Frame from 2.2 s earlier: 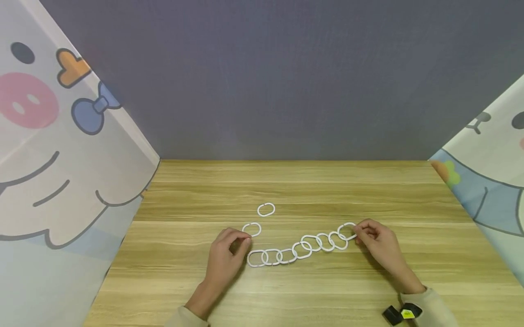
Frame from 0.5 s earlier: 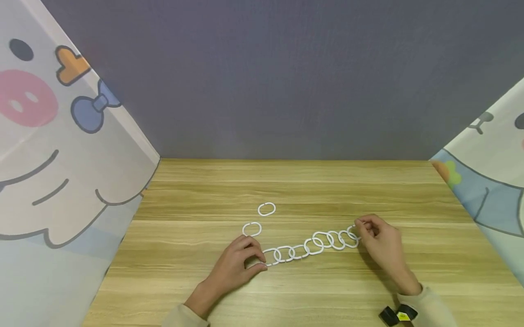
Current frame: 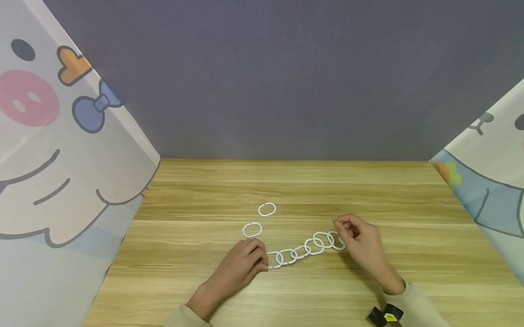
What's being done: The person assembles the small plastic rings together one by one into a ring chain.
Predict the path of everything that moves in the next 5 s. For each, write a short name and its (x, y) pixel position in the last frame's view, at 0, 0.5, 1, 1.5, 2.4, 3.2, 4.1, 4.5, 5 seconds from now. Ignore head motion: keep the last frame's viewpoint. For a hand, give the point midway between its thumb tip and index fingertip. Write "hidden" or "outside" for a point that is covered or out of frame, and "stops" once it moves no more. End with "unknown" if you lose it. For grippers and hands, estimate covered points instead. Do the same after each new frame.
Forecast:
white plastic ring chain: (314, 245) (310, 248) (311, 247) (319, 236) stops
white plastic ring: (252, 230) (252, 230) (252, 230) (252, 230) (253, 230) (250, 233) (266, 241) (272, 244) (270, 246)
left hand: (267, 273) (268, 267) (267, 263) (268, 260) (246, 244) (242, 240) (259, 242) (267, 245) (266, 248)
right hand: (338, 228) (309, 242) (283, 257) (280, 259) (282, 256) stops

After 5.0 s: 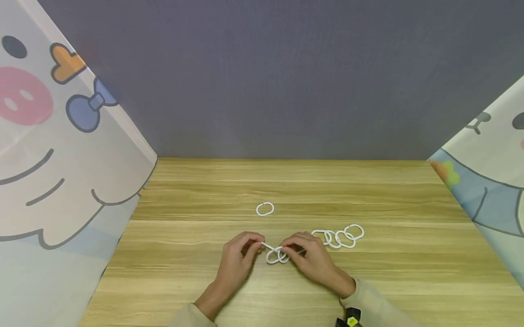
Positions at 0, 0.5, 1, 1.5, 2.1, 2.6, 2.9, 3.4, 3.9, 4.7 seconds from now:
left hand: (263, 248) (258, 247) (252, 244) (250, 241) (255, 246) (258, 248) (254, 244) (249, 230) (251, 218) (259, 222)

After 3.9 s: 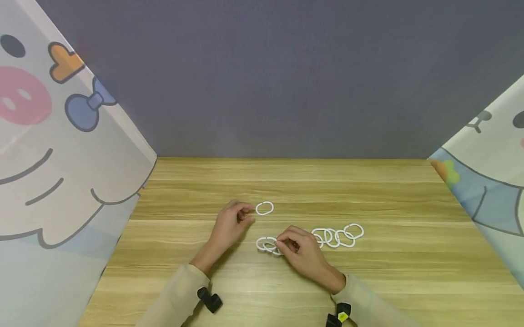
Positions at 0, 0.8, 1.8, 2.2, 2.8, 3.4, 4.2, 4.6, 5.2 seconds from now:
white plastic ring: (264, 208) (267, 209) (256, 227) (255, 225) (254, 220) (263, 231) (260, 233) (256, 235) (254, 236)
left hand: (251, 218) (259, 221) (254, 241) (252, 237) (244, 222) (256, 230) (255, 233) (250, 235) (245, 237)

